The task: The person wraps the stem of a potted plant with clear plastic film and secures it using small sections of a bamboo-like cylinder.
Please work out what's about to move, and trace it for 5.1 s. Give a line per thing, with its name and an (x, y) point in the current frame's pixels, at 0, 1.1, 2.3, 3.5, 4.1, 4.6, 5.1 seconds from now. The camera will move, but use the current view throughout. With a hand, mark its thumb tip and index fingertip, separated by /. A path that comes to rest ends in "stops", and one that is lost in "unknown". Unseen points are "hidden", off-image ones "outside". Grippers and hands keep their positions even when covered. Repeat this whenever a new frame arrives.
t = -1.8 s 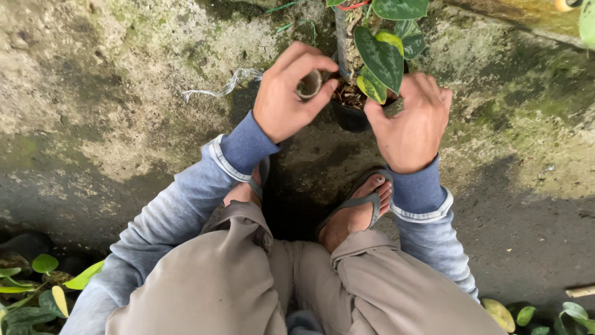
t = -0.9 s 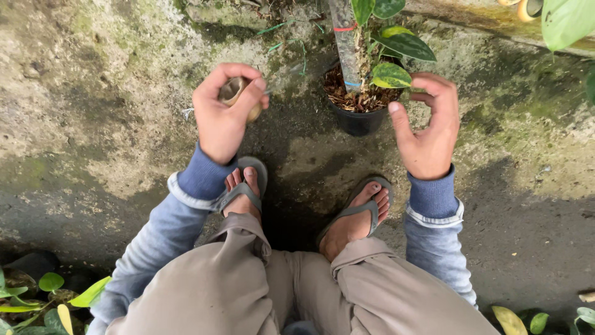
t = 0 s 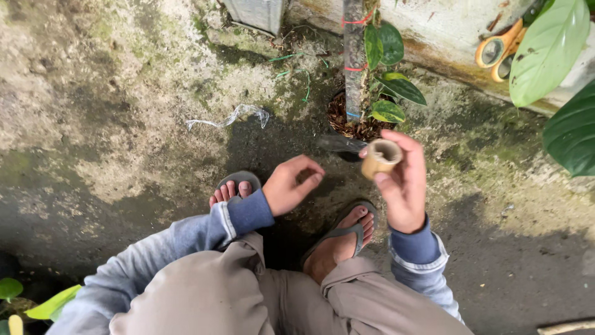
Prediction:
roll of clear plastic film on a tan tube: (381, 158) (416, 184) (413, 123) (384, 172) (394, 174) (394, 178) (377, 182)
plant with support pole in a black pot: (361, 104) (361, 104) (351, 108) (339, 129) (345, 129) (351, 129) (351, 129)
torn strip of clear plastic film: hidden (354, 193) (257, 175) stops
left hand: (319, 175)/(321, 168) (329, 208)/(332, 205) (328, 131)/(313, 108) (316, 101)/(328, 95) unknown
right hand: (378, 176)/(388, 135) (395, 170)/(414, 165) (397, 118)/(413, 109) (352, 159)/(385, 157) (365, 166)/(395, 160) (383, 172)/(399, 160) (370, 187)/(373, 167)

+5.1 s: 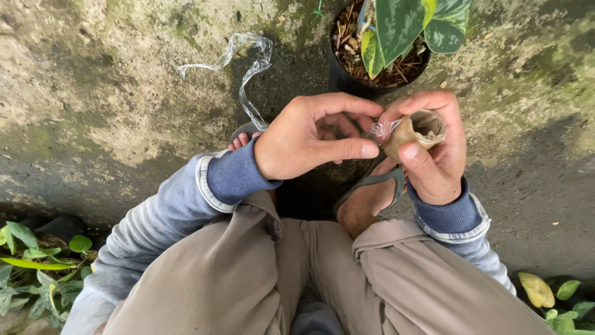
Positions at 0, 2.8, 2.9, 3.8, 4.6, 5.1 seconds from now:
roll of clear plastic film on a tan tube: (416, 134) (487, 26) (490, 28) (486, 23) outside outside
right hand: (405, 144)/(410, 110) (453, 35)/(470, 5) (444, 33)/outside (440, 26)/outside (423, 12)/outside outside

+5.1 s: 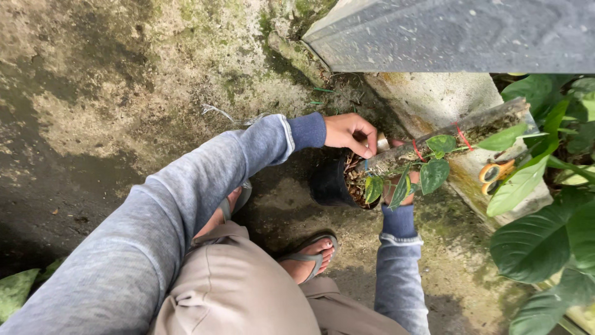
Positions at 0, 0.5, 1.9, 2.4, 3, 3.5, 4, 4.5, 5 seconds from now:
roll of clear plastic film on a tan tube: (382, 144) (379, 135) (377, 129) (364, 130) (366, 133) (363, 130) (360, 127) stops
left hand: (368, 158)/(372, 155) (373, 152)/(376, 148) (365, 147)/(392, 133) (370, 161)/(375, 119) (358, 146)/(374, 114) (368, 129)/(378, 110) (355, 150)/(352, 146) (360, 165)/(365, 159) (367, 170)/(377, 162)
right hand: (402, 160)/(398, 149) (420, 240)/(425, 233) (371, 190)/(373, 179) (405, 183)/(407, 174) (416, 202)/(418, 194) (350, 148)/(371, 113) (357, 140)/(372, 111) stops

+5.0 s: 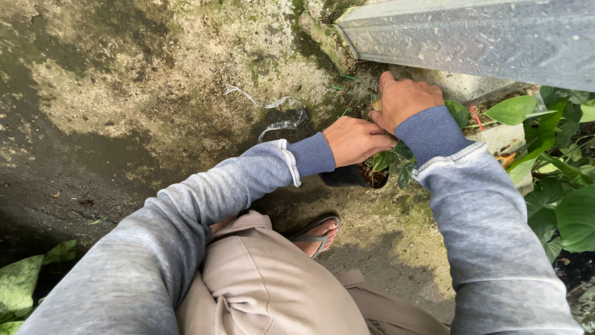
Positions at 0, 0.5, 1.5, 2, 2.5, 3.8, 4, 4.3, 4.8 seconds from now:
roll of clear plastic film on a tan tube: (377, 104) (379, 101) (374, 103) (374, 103) (375, 100) (374, 96) (375, 98) (366, 108) (372, 135)
left hand: (382, 151)/(393, 144) (379, 138)/(377, 132) (376, 134)/(372, 133) (379, 148)/(388, 140) (385, 147)/(387, 142) (383, 144)/(381, 138) (380, 141)/(378, 133) (373, 141)/(378, 131) (373, 137)/(379, 126)
right hand: (372, 116)/(392, 90) (372, 111)/(395, 88) (369, 116)/(385, 90) (370, 114)/(385, 89) (370, 111)/(385, 86) (371, 106)/(385, 83) (375, 108)/(386, 80) (367, 119)/(386, 92) (364, 155)/(369, 122)

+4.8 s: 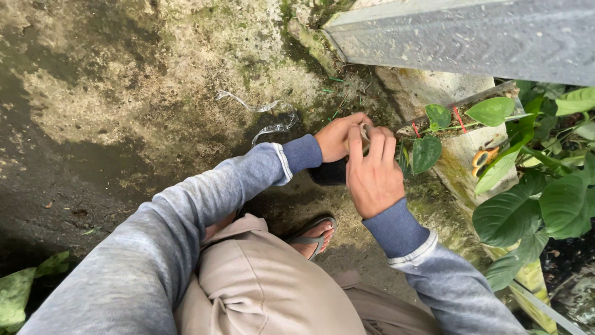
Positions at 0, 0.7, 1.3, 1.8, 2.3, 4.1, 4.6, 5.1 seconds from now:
roll of clear plastic film on a tan tube: (363, 136) (381, 182) (407, 200) (418, 192) (411, 193) hidden hidden (351, 136)
left hand: (365, 139)/(371, 128) (372, 138)/(379, 131) (366, 142)/(371, 134) (357, 145)/(365, 135) (359, 144)/(365, 137) (340, 146)/(341, 143) unknown
right hand: (356, 156)/(359, 123) (380, 190)/(388, 175) (386, 190)/(423, 199) (394, 181)/(429, 193) (396, 188)/(423, 189) unknown

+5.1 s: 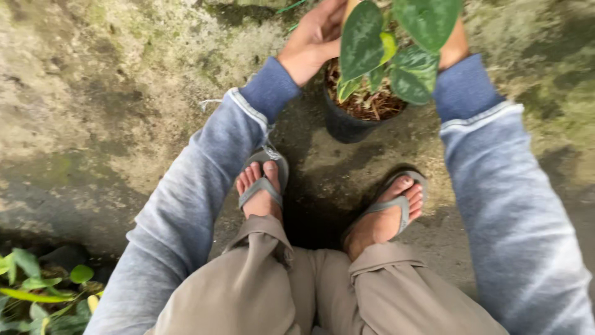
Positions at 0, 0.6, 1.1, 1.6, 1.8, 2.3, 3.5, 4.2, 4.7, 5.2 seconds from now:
roll of clear plastic film on a tan tube: (351, 11) (338, 23) (336, 33) (357, 44) (361, 40) (374, 36) (408, 47) (453, 35) (447, 37) (434, 45)
left hand: (357, 49)/outside (363, 37)/(356, 5) (362, 46)/(351, 18) (358, 47)/(356, 15) (360, 44)/(357, 12) (345, 58)/(349, 31) (385, 67)/(377, 47) (373, 73)/(366, 63) (367, 75)/(360, 66) (376, 88)/(385, 53)
right hand: (392, 10)/outside (412, 39)/(421, 37) (392, 55)/(393, 45) (393, 49)/(390, 35) (378, 60)/(394, 31) (369, 65)/(399, 18) (419, 70)/(440, 14) (460, 43)/outside (476, 14)/(452, 5) (467, 21)/(433, 24)

